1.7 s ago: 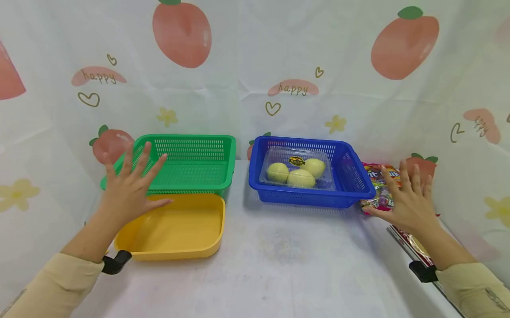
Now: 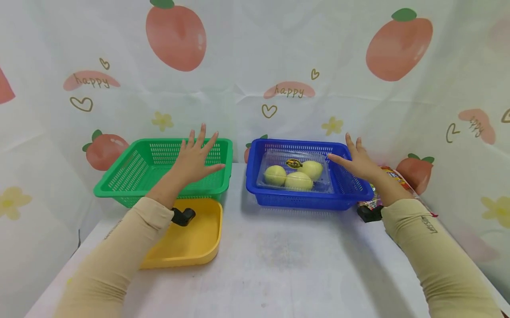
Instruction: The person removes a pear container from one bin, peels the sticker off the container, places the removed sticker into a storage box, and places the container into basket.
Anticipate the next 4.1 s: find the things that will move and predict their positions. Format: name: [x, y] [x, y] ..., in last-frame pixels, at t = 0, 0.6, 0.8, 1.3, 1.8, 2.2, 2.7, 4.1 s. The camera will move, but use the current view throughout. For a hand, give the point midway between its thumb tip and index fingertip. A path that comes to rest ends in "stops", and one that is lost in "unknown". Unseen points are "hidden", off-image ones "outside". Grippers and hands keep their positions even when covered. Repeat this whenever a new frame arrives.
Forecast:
left hand: [217, 149] [238, 145] [247, 145] [254, 156] [252, 164] stops
right hand: [339, 143] [328, 138] [328, 138] [322, 147] [318, 159] [317, 163] [316, 164] [317, 155]

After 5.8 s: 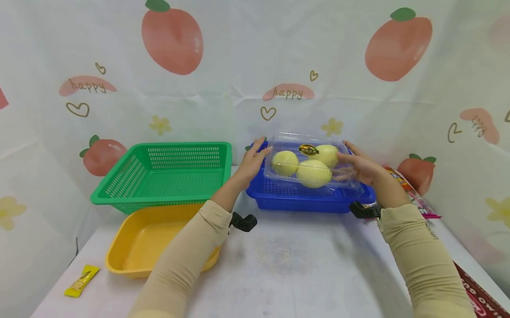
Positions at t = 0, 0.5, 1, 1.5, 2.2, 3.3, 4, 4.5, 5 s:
clear plastic container of pears: [310, 162] [310, 164] [307, 174] [301, 199] [290, 238] [288, 258] stops
black and gold fruit sticker: [308, 150] [307, 152] [304, 160] [297, 187] [288, 225] [281, 243] stops
left hand: [265, 142] [275, 148] [270, 161] [259, 192] [250, 233] [247, 254] stops
right hand: [340, 147] [341, 149] [343, 158] [343, 181] [331, 219] [321, 239] [321, 237] [314, 224] [286, 225]

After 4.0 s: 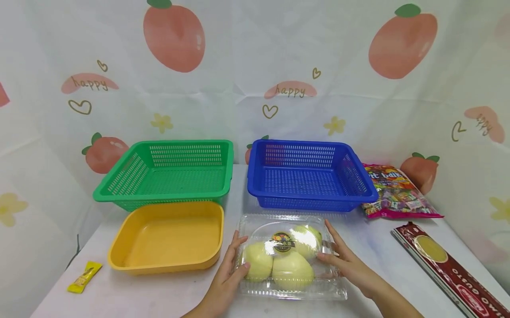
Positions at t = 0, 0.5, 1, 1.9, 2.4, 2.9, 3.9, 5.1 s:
right hand: [322, 236] [315, 223] [288, 224] [275, 237] stops

